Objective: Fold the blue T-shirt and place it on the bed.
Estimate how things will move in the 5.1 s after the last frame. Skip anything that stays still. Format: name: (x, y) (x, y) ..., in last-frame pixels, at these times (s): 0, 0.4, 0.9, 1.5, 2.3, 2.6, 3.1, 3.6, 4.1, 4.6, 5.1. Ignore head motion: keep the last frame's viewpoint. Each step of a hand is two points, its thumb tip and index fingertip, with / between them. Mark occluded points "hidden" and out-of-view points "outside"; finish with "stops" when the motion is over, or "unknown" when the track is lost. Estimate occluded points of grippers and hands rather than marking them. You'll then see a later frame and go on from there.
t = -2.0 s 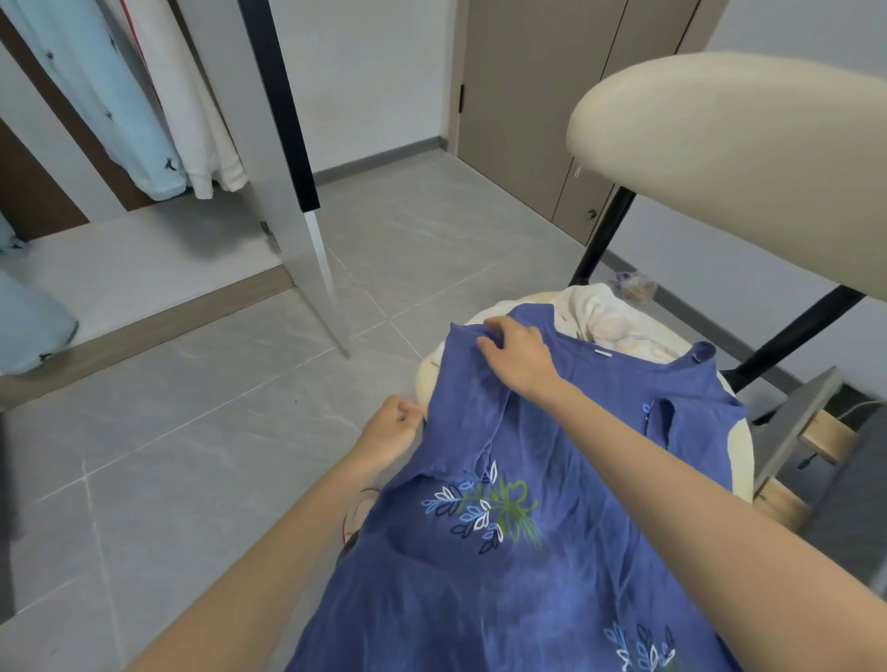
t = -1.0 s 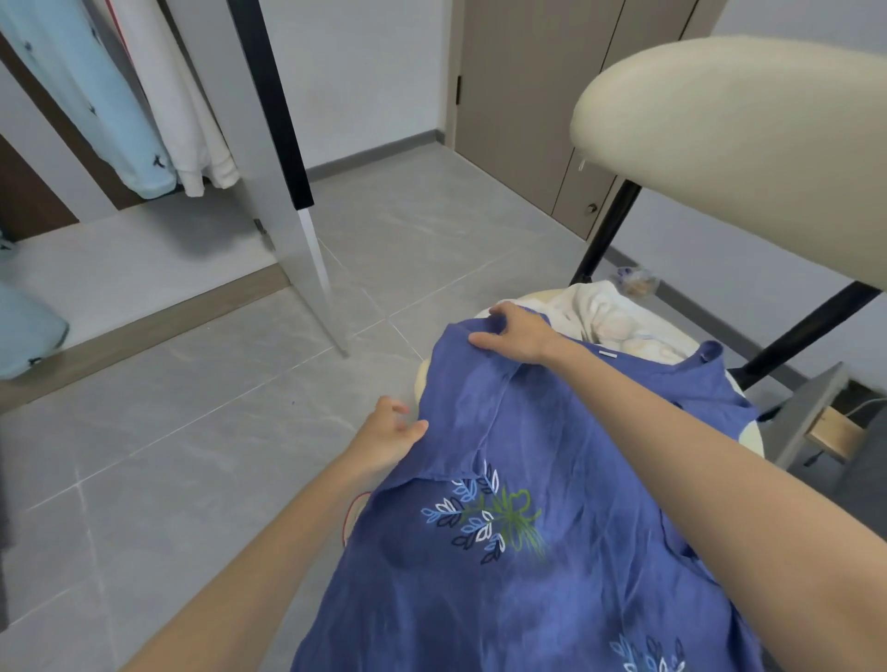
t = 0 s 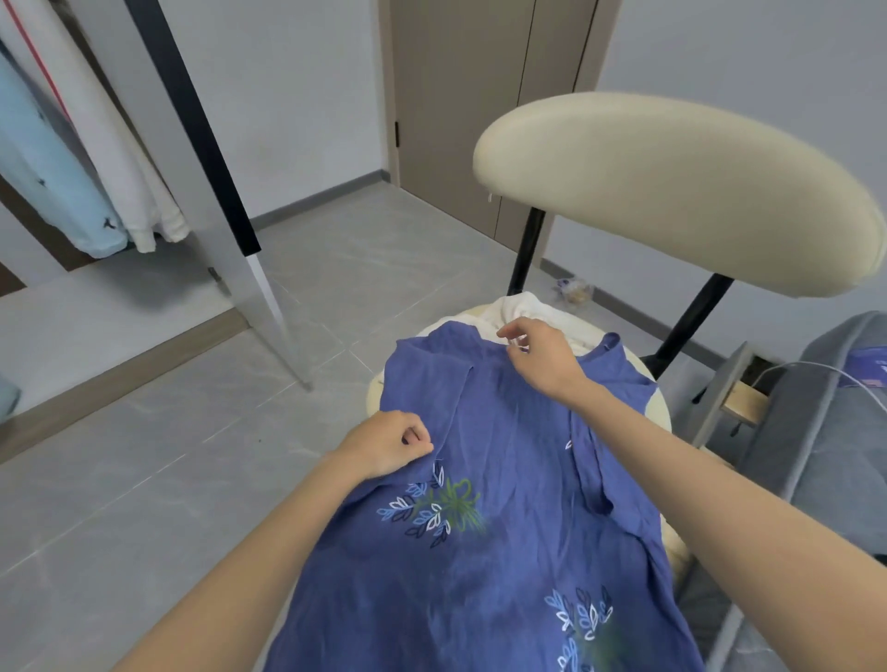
blue embroidered T-shirt: (499, 520) (504, 504) (500, 492) (502, 498) (505, 501) (507, 498) (530, 430) (526, 469) (512, 561) (505, 591) (499, 553)
left hand: (427, 444)/(426, 441) (449, 370)/(447, 327) (460, 383)/(449, 331) (456, 371)/(444, 358) (455, 359)/(447, 350) (453, 340)/(449, 338) (480, 255)/(481, 260) (471, 306)/(474, 305) (433, 440)/(464, 432) (409, 509)/(460, 525) (418, 383)/(403, 384)
right hand: (516, 346)/(500, 334) (615, 405)/(609, 368) (590, 415)/(616, 366) (611, 412)/(623, 377) (606, 398)/(614, 392) (639, 378)/(640, 380) (677, 292)/(671, 287) (674, 351)/(673, 340) (668, 510)/(658, 494) (648, 576)/(606, 552) (525, 420)/(507, 394)

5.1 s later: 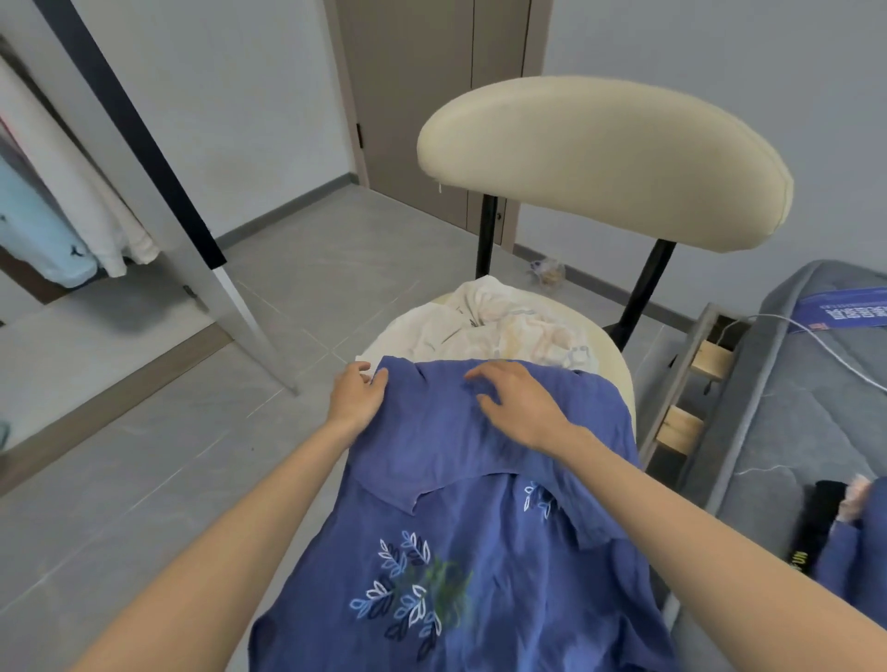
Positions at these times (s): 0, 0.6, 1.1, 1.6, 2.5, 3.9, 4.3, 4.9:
blue embroidered T-shirt: (471, 520) (471, 491) (487, 496) (493, 497) (490, 498) (496, 379) (502, 402) (498, 442)
left hand: (384, 371)/(372, 374) (361, 342)/(361, 350) (480, 369)/(474, 335) (535, 419)/(527, 378) (495, 396)/(494, 354) (420, 235)/(407, 238) (424, 283)/(405, 284) (420, 484)/(425, 470)
right hand: (483, 393)/(466, 372) (459, 351)/(465, 356) (573, 357)/(568, 349) (611, 367)/(600, 393) (583, 399)/(584, 362) (638, 270)/(631, 262) (659, 328)/(651, 319) (654, 473)/(647, 454)

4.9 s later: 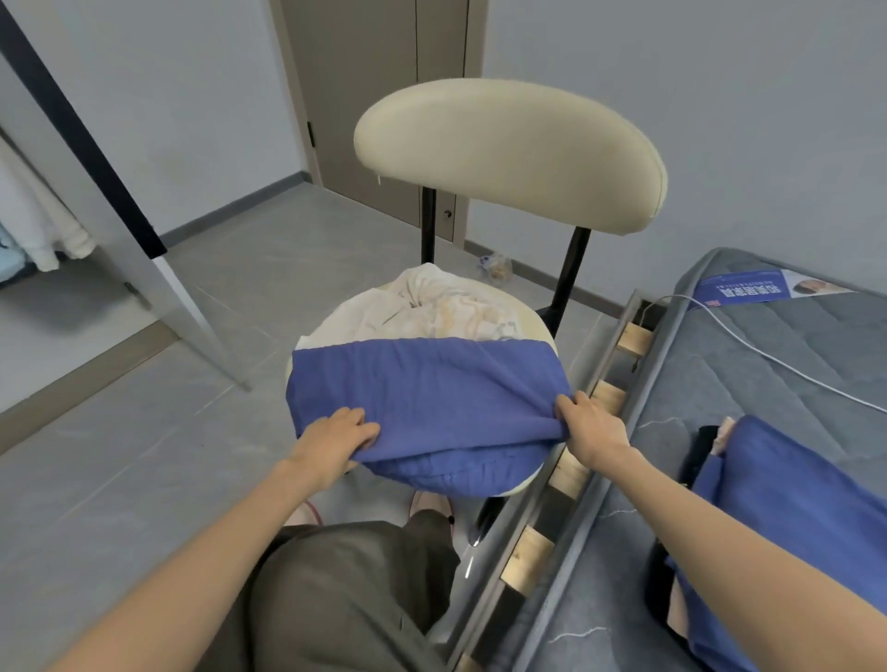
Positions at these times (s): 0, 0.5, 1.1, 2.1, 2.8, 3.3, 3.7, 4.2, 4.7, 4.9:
blue embroidered T-shirt: (432, 409) (432, 409) (434, 422) (447, 413) (446, 411) (442, 412) (442, 411) (475, 430) (566, 386) (617, 352)
left hand: (359, 449)/(365, 438) (349, 442)/(348, 433) (357, 498)/(359, 480) (456, 407)/(427, 355) (428, 370)/(421, 340) (423, 370)/(412, 359) (420, 366)/(414, 367) (460, 366)/(459, 367) (522, 307)/(502, 264) (585, 270)/(592, 246)
right hand: (569, 428)/(564, 413) (538, 432)/(536, 419) (550, 464)/(546, 439) (563, 333)/(560, 341) (459, 470)/(462, 432) (466, 503)/(444, 458) (463, 455)/(452, 450) (561, 423)/(549, 425) (673, 361)/(679, 352) (730, 295)/(723, 294)

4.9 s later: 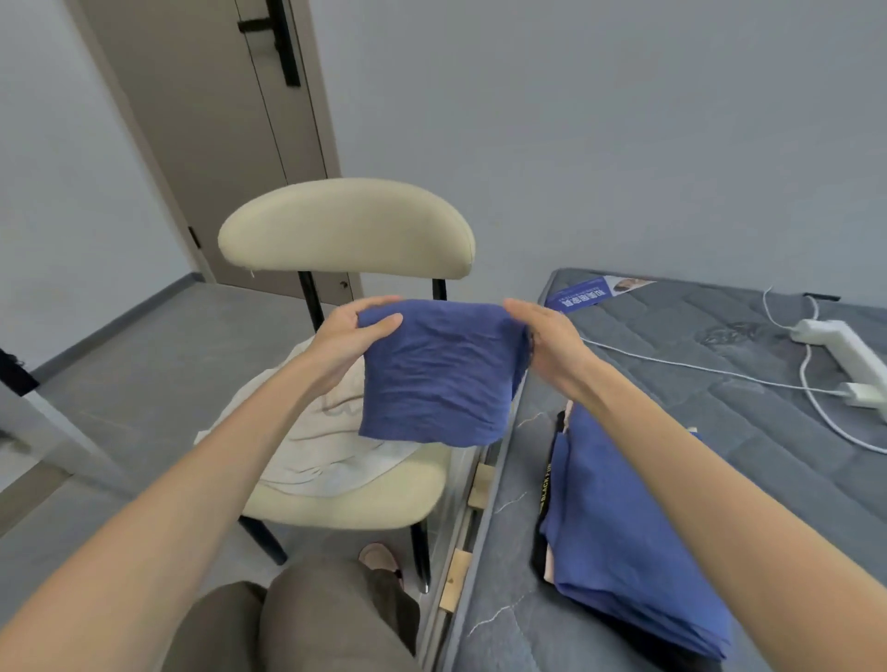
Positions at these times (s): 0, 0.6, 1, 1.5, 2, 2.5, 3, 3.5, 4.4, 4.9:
blue embroidered T-shirt: (441, 371) (551, 307) (647, 376) (629, 502) (624, 454) (613, 459) (620, 427) (611, 475) (628, 467) (629, 499)
left hand: (401, 317)/(404, 299) (521, 239)/(517, 220) (622, 331)/(623, 305) (611, 485)/(601, 455) (620, 423)/(610, 380) (589, 419)/(567, 437) (595, 404)/(579, 412) (590, 466)/(560, 462) (627, 451)/(600, 442) (619, 459)/(602, 430)
right hand: (501, 312)/(495, 313) (647, 246)/(637, 237) (773, 349)/(772, 328) (719, 515)/(715, 495) (690, 456)/(713, 435) (678, 458)/(700, 478) (687, 410)/(702, 406) (667, 448)/(721, 442) (675, 422)/(689, 416) (674, 453)/(673, 418)

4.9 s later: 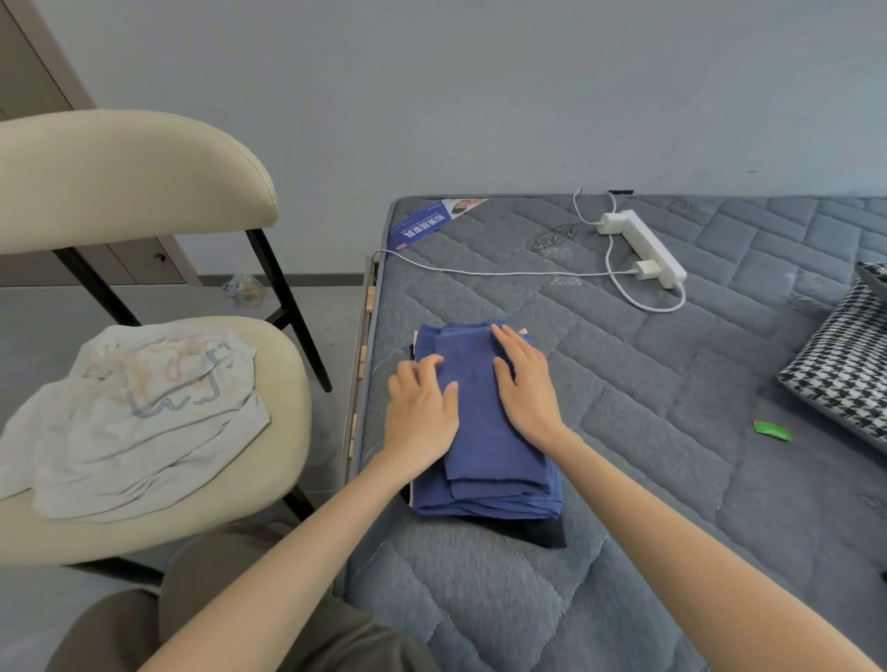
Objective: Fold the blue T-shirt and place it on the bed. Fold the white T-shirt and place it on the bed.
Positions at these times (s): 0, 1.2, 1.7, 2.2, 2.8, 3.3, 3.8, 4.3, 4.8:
blue embroidered T-shirt: (478, 409) (463, 410) (439, 399) stops
white printed T-shirt: (146, 416) (146, 416) (146, 416) (146, 416) (102, 410) (124, 401) (112, 477) outside (7, 457)
left hand: (451, 378)/(435, 355) (427, 371)/(425, 343) (206, 401)/(209, 368) (54, 498)/(33, 471) (63, 506)/(28, 473) outside outside outside outside
right hand: (501, 358)/(496, 327) (476, 350)/(472, 321) (309, 362)/(296, 342) (163, 470)/(156, 454) (131, 437)/(144, 441) outside outside outside outside

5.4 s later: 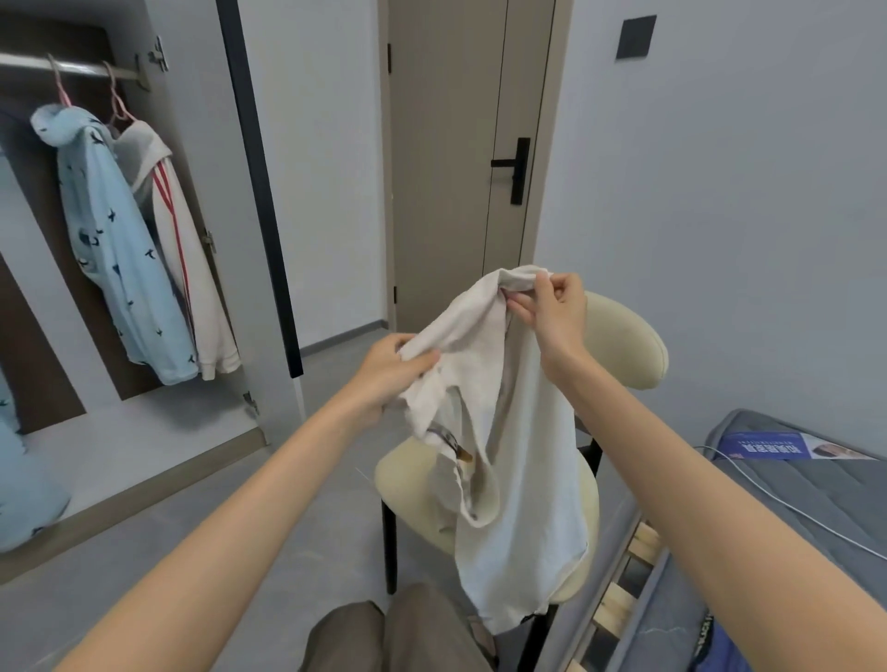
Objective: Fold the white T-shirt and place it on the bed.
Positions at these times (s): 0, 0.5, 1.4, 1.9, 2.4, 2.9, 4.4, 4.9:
white printed T-shirt: (506, 436) (459, 505) (487, 457) (496, 420) (442, 402) (389, 394) (324, 450) (243, 447)
left hand: (439, 351)/(428, 342) (449, 312)/(439, 303) (502, 431)/(484, 362) (412, 337)/(403, 335) (351, 204)/(357, 220) (232, 162)/(210, 173) (169, 366)/(190, 363) (31, 217)/(22, 249)
right hand: (540, 278)/(536, 288) (433, 388)/(451, 336) (503, 219)/(497, 227) (574, 201)/(562, 210) (594, 191)/(580, 212) (477, 228)/(483, 199) (371, 220)/(390, 234) (343, 213)/(380, 250)

